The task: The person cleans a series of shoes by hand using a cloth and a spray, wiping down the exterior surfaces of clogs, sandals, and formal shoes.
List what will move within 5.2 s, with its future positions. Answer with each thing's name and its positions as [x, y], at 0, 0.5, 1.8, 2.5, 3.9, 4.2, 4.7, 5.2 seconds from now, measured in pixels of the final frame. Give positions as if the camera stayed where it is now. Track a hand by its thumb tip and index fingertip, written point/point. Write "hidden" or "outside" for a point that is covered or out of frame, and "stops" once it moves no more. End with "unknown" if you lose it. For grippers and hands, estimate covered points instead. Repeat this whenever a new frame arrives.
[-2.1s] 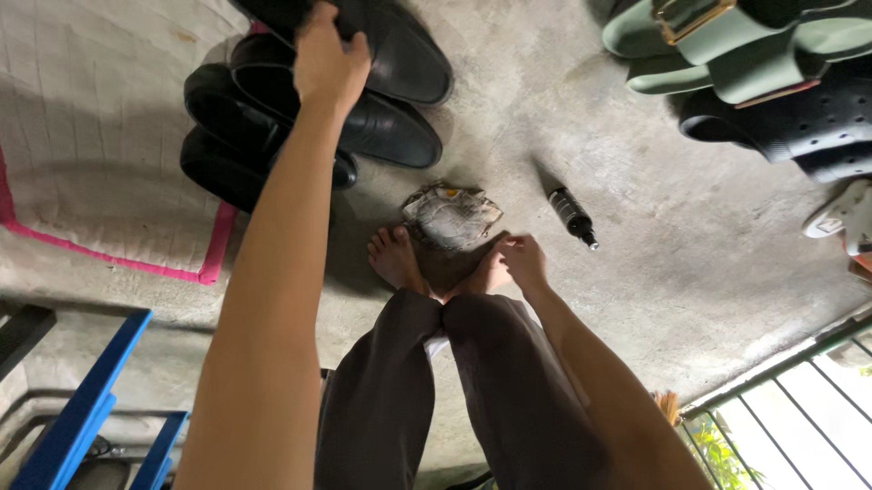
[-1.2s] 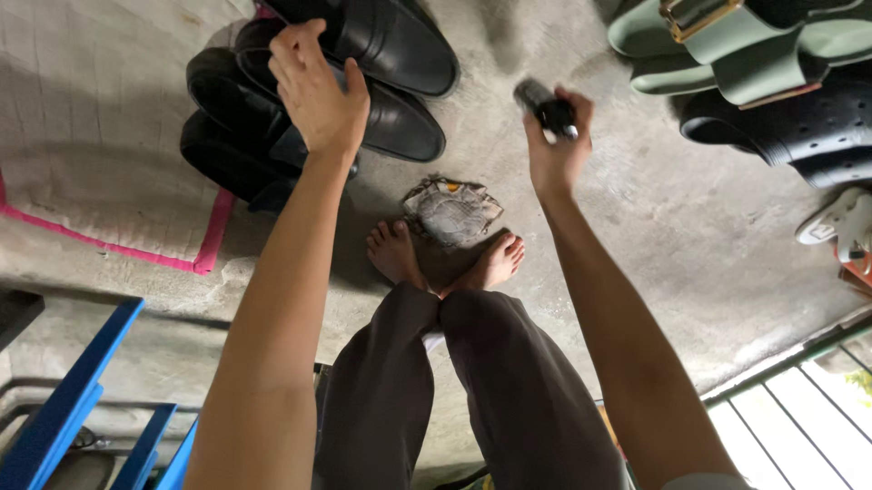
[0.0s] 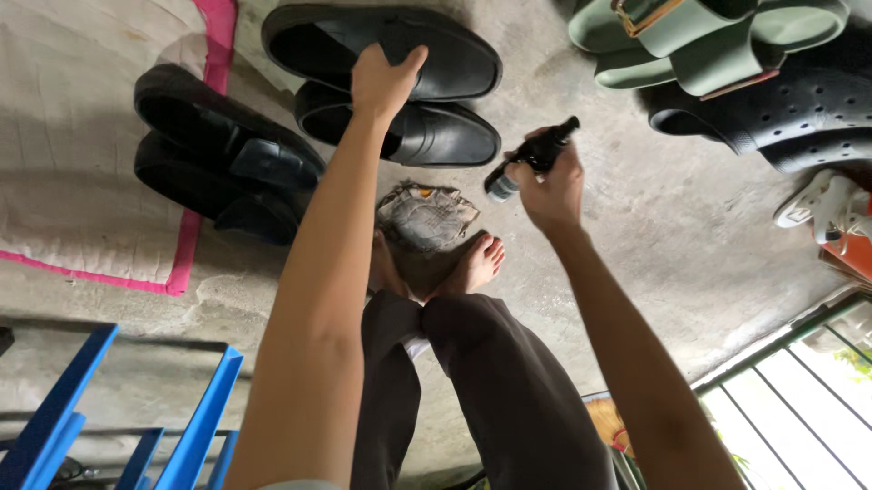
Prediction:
black leather loafer: [406, 131] [406, 131] [406, 131] [406, 131] [406, 131] [406, 131] [426, 110] [402, 171]
black leather loafer: [384, 49] [407, 31] [336, 0] stops
small black spray bottle: [531, 157] [567, 250] [567, 133] [544, 188] [547, 191] [590, 146] [625, 358] [625, 358]
left hand: [421, 46]/[381, 46] [419, 81]/[411, 91] [361, 243]/[360, 226] [362, 242]/[359, 226] [388, 205]/[383, 190] [421, 128]/[400, 109] [442, 71]/[436, 51] [330, 138]/[408, 134]
right hand: [516, 165]/[530, 137] [571, 217]/[571, 121] [577, 83]/[639, 35] [554, 140]/[598, 86] [543, 160]/[621, 122] [570, 121]/[659, 106] [457, 218]/[475, 189] [436, 224]/[451, 201]

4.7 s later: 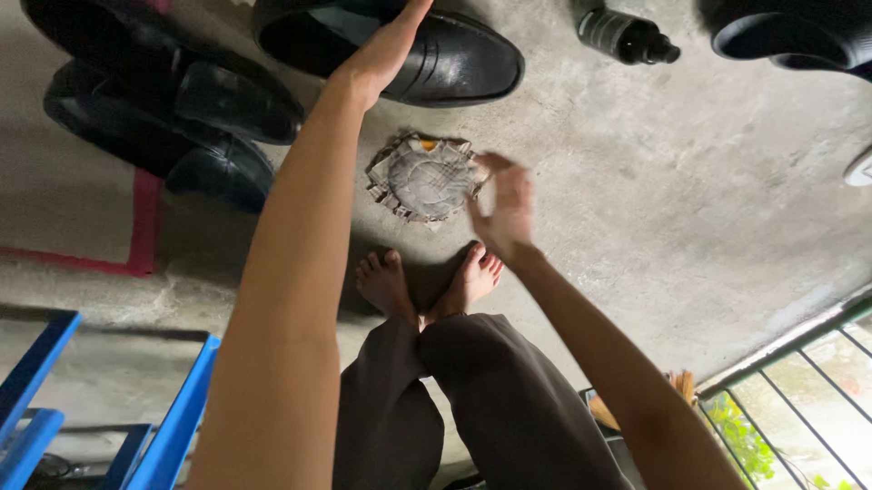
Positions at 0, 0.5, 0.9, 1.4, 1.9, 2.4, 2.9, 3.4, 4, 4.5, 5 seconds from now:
black leather loafer: [409, 54] [371, 102] [303, 401] hidden hidden hidden hidden hidden hidden hidden hidden
gray and multicolored cloth: [425, 178] [440, 191] [826, 405] hidden hidden hidden hidden hidden hidden hidden hidden
left hand: outside [264, 66]/[375, 66] unknown
right hand: [463, 193]/[480, 156] [440, 204]/[456, 177] outside/[794, 221] unknown

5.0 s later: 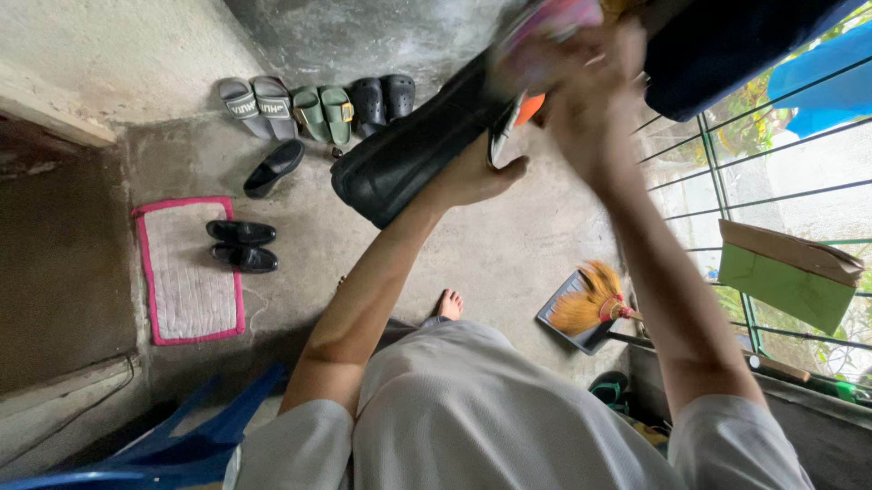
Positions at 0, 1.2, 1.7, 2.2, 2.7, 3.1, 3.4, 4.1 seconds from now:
black leather loafer: [429, 139] [430, 124] [418, 140] [423, 131] [386, 165] [430, 124] [443, 113] [472, 96]
gray and multicolored cloth: [545, 38] [589, 59] [546, 47] [581, 62] [476, 100] [586, 77] [527, 62] [532, 14]
left hand: [520, 166]/[510, 110] [494, 172]/[482, 119] [493, 172]/[483, 121] [485, 173]/[475, 127] [482, 184]/[488, 150] [456, 180]/[446, 144] [404, 122]/[437, 96] [377, 58]/[455, 50]
right hand: [564, 79]/[538, 50] [622, 55]/[600, 20] [560, 88]/[535, 54] [612, 80]/[593, 43] [463, 159]/[439, 139] [596, 84]/[588, 54] [540, 94]/[544, 39] [563, 39]/outside

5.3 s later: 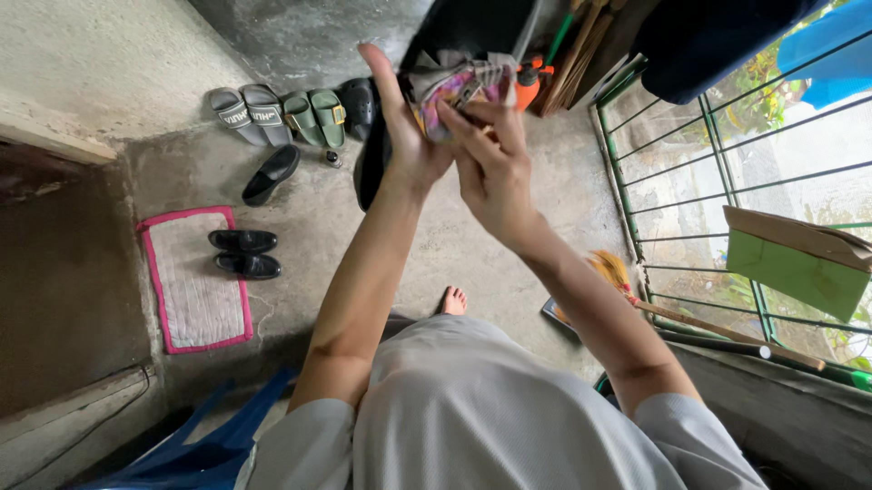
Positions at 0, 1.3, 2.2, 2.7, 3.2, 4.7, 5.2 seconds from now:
black leather loafer: [443, 48] [419, 96] [427, 127] [436, 90] [475, 75] [243, 162] [176, 155]
gray and multicolored cloth: [461, 93] [480, 66] [518, 39] [494, 71] [511, 108] [281, 107] [228, 91]
left hand: [357, 55]/[467, 61] [362, 92]/[446, 57] [424, 101]/[480, 78] [408, 85]/[497, 64] [383, 75]/[510, 56] [323, 127]/[344, 105] [282, 177]/[256, 144]
right hand: [459, 137]/[440, 102] [506, 90]/[481, 68] [516, 85]/[488, 39] [509, 130]/[484, 97] [529, 142]/[504, 134] [335, 162]/[289, 163] [284, 117]/[233, 113]

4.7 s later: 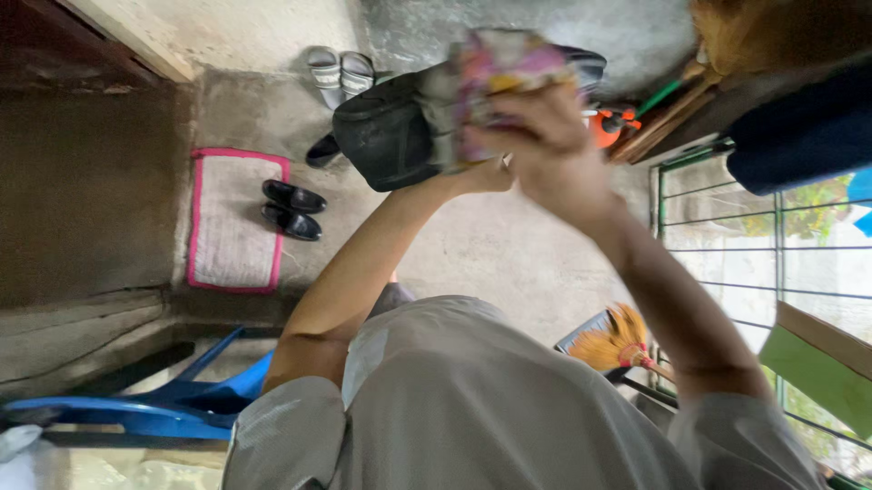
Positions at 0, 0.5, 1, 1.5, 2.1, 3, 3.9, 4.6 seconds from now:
black leather loafer: [416, 125] [357, 99] [307, 8] outside outside outside [299, 61] [359, 103]
gray and multicolored cloth: [497, 88] [457, 60] [456, 112] [406, 125] outside [417, 53] [345, 32] [367, 67]
left hand: [507, 119]/[521, 107] [441, 151]/[428, 114] [420, 91]/[409, 60] outside outside [162, 15]/outside [289, 19]/[319, 13] [327, 86]/[333, 62]
right hand: [514, 153]/[483, 139] [490, 98]/[454, 80] [475, 92]/[471, 61] [419, 98]/[416, 62] outside [434, 50]/[427, 8] [400, 40]/[379, 7] [382, 61]/[358, 50]

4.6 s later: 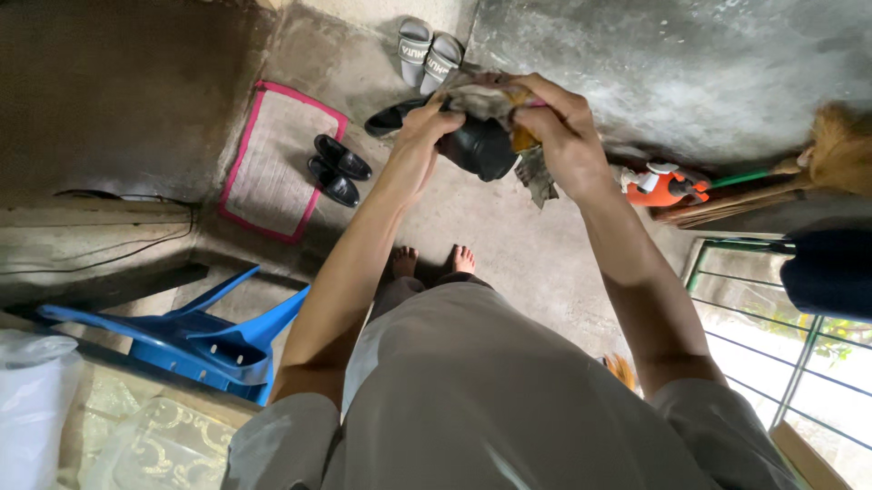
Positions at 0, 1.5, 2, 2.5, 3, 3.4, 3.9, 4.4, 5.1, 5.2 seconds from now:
black leather loafer: [477, 139] [478, 128] [481, 81] [477, 70] [509, 51] [512, 43] [533, 55] [563, 56] hidden hidden
gray and multicolored cloth: [507, 116] [518, 107] [512, 139] [584, 128] [516, 128] [496, 148] [533, 123] [540, 128] [512, 185] [537, 182]
left hand: [454, 116]/[462, 89] [447, 117]/[471, 101] [442, 51]/[470, 46] [422, 17]/[469, 21] outside outside outside outside unknown
right hand: [524, 115]/[504, 97] [540, 121]/[520, 97] [494, 189]/[476, 168] [601, 133]/[597, 107] [524, 147]/[522, 113] [513, 165]/[513, 134] [528, 143]/[542, 101] [535, 147]/[551, 108] [540, 171]/[548, 150] [576, 166]/[565, 153]

